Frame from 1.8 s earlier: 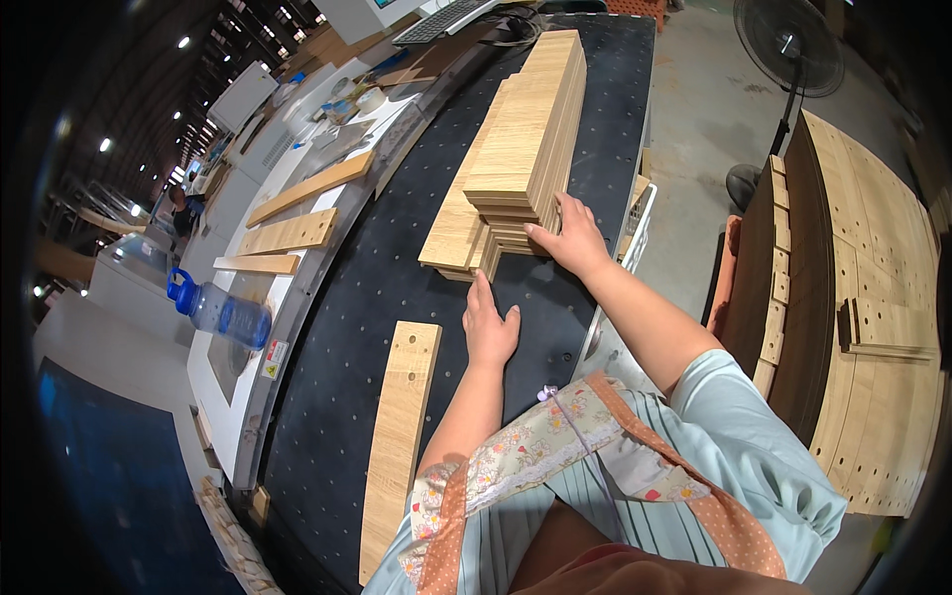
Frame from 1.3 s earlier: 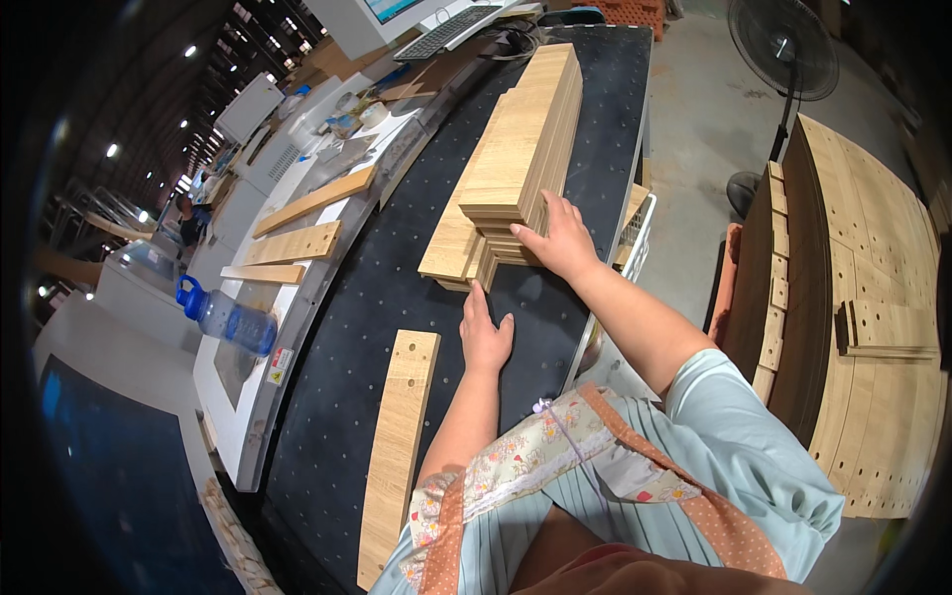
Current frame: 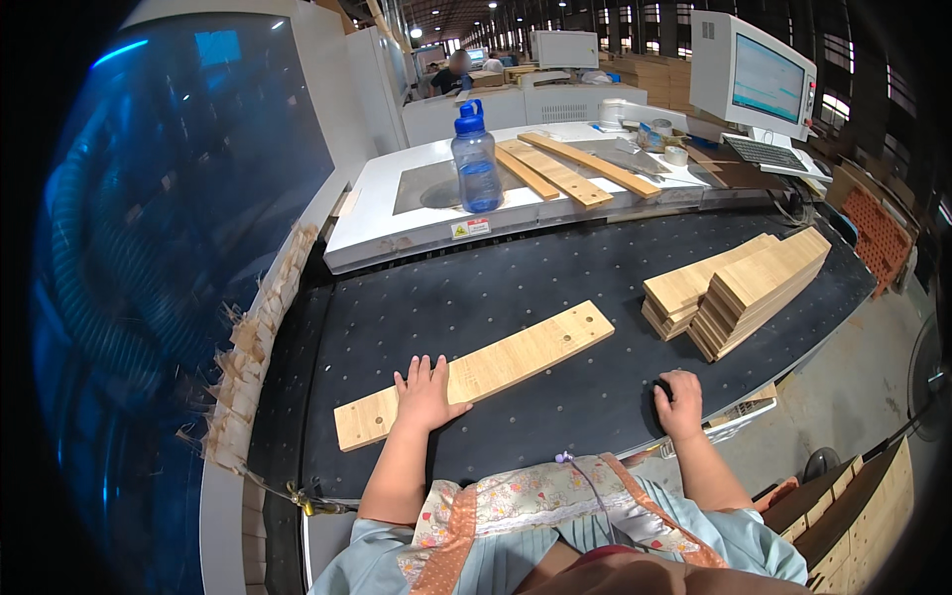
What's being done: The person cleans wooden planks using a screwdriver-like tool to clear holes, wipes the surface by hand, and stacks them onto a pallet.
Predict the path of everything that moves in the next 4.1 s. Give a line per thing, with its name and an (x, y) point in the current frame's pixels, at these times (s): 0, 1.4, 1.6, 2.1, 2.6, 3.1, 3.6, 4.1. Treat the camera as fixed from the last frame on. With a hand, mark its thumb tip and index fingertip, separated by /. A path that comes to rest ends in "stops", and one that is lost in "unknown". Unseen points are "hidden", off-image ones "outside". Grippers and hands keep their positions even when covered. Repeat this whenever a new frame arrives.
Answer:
left hand: (467, 406)/(440, 358) (460, 409)/(434, 363) (456, 410)/(432, 365) (447, 409)/(429, 368) (458, 405)/(435, 366) stops
right hand: (658, 391)/(666, 377) (619, 403)/(627, 371) (615, 408)/(626, 370) (614, 414)/(619, 379) (616, 409)/(621, 377) (545, 434)/(532, 400) (497, 428)/(488, 421) (497, 420)/(490, 414)

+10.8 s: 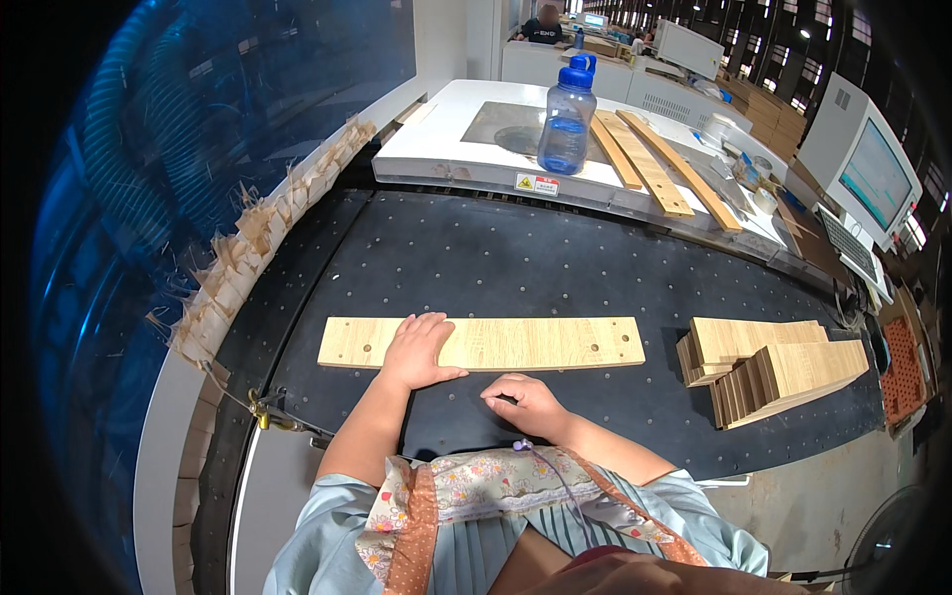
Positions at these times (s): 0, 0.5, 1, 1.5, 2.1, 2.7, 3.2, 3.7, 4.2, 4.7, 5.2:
left hand: (460, 373)/(448, 325) (461, 373)/(449, 324) (473, 375)/(468, 322) (477, 371)/(466, 322) stops
right hand: (489, 404)/(483, 397) (490, 405)/(484, 397) (490, 404)/(484, 396) (489, 404)/(483, 396) (486, 402)/(481, 394) (494, 401)/(489, 395) (498, 400)/(492, 395) (495, 404)/(489, 399) (494, 406)/(488, 401) (501, 391)/(494, 383) (506, 389)/(502, 383)

